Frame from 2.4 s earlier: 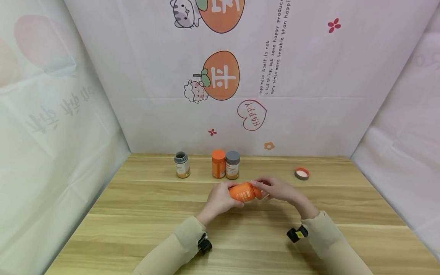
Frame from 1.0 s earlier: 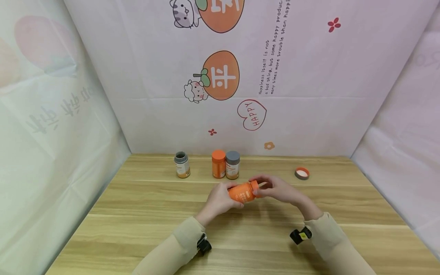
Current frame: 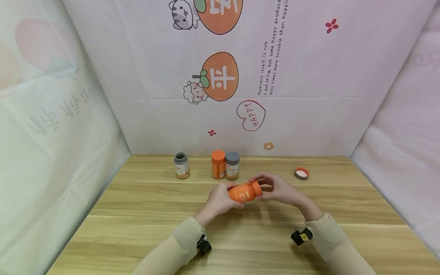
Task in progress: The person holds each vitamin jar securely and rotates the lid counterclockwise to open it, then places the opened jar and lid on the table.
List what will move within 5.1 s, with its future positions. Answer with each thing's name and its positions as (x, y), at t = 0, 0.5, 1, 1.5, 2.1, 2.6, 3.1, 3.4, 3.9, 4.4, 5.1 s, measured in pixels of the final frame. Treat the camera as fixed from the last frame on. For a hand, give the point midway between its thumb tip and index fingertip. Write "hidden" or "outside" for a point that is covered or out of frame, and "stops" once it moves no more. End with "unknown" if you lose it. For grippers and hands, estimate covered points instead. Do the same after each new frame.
orange vitamin jar: (241, 193) (241, 191) (240, 189) (239, 188) (232, 187) (226, 185) (221, 184) (219, 183) (213, 181) (207, 179) (198, 179)
orange jar lid: (257, 189) (258, 185) (258, 182) (259, 181) (261, 181) (263, 182) (265, 182) (266, 183) (268, 184) (273, 186) (278, 186)
left hand: (246, 197) (246, 195) (245, 193) (244, 193) (238, 190) (232, 189) (229, 187) (225, 186) (219, 183) (214, 181) (205, 180)
right hand: (257, 190) (259, 187) (259, 182) (262, 180) (267, 181) (268, 180) (269, 181) (268, 182) (269, 184) (274, 185) (280, 186)

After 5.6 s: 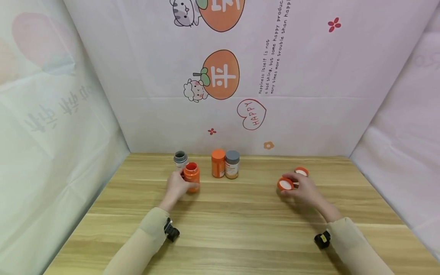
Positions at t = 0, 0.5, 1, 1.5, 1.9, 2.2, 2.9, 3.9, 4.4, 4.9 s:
orange vitamin jar: (192, 177) (188, 177) (185, 177) (182, 177) (181, 177) (180, 177) stops
orange jar lid: (285, 185) (293, 184) (301, 185) (304, 185) stops
left hand: (199, 177) (194, 178) (192, 178) (189, 178) (187, 178) (185, 178) (183, 177) stops
right hand: (287, 184) (294, 183) (301, 184) (304, 184) (305, 185) (307, 185) (309, 185) stops

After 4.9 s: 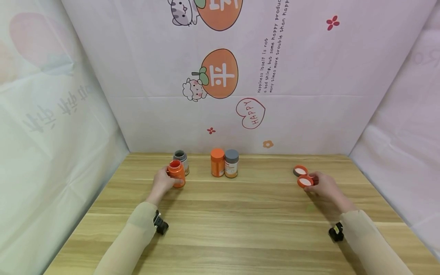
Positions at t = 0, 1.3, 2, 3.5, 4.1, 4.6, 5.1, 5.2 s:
left hand: (181, 174) (176, 182) (186, 182) (209, 174) (213, 169) (218, 165) (221, 164) (222, 164)
right hand: (311, 183) (319, 191) (306, 192) (283, 185) (277, 183) stops

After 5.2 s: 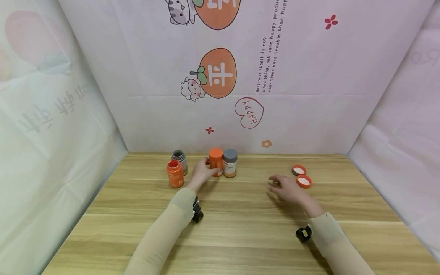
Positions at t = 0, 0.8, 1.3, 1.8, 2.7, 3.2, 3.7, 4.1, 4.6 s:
orange vitamin jar with orange lid: (216, 162) (216, 163) (216, 164) (213, 166) (218, 169) (222, 171) (227, 174) (231, 178) (233, 181)
left hand: (220, 164) (221, 164) (221, 165) (219, 168) (223, 173) (227, 176) (231, 180) (233, 184) (236, 187)

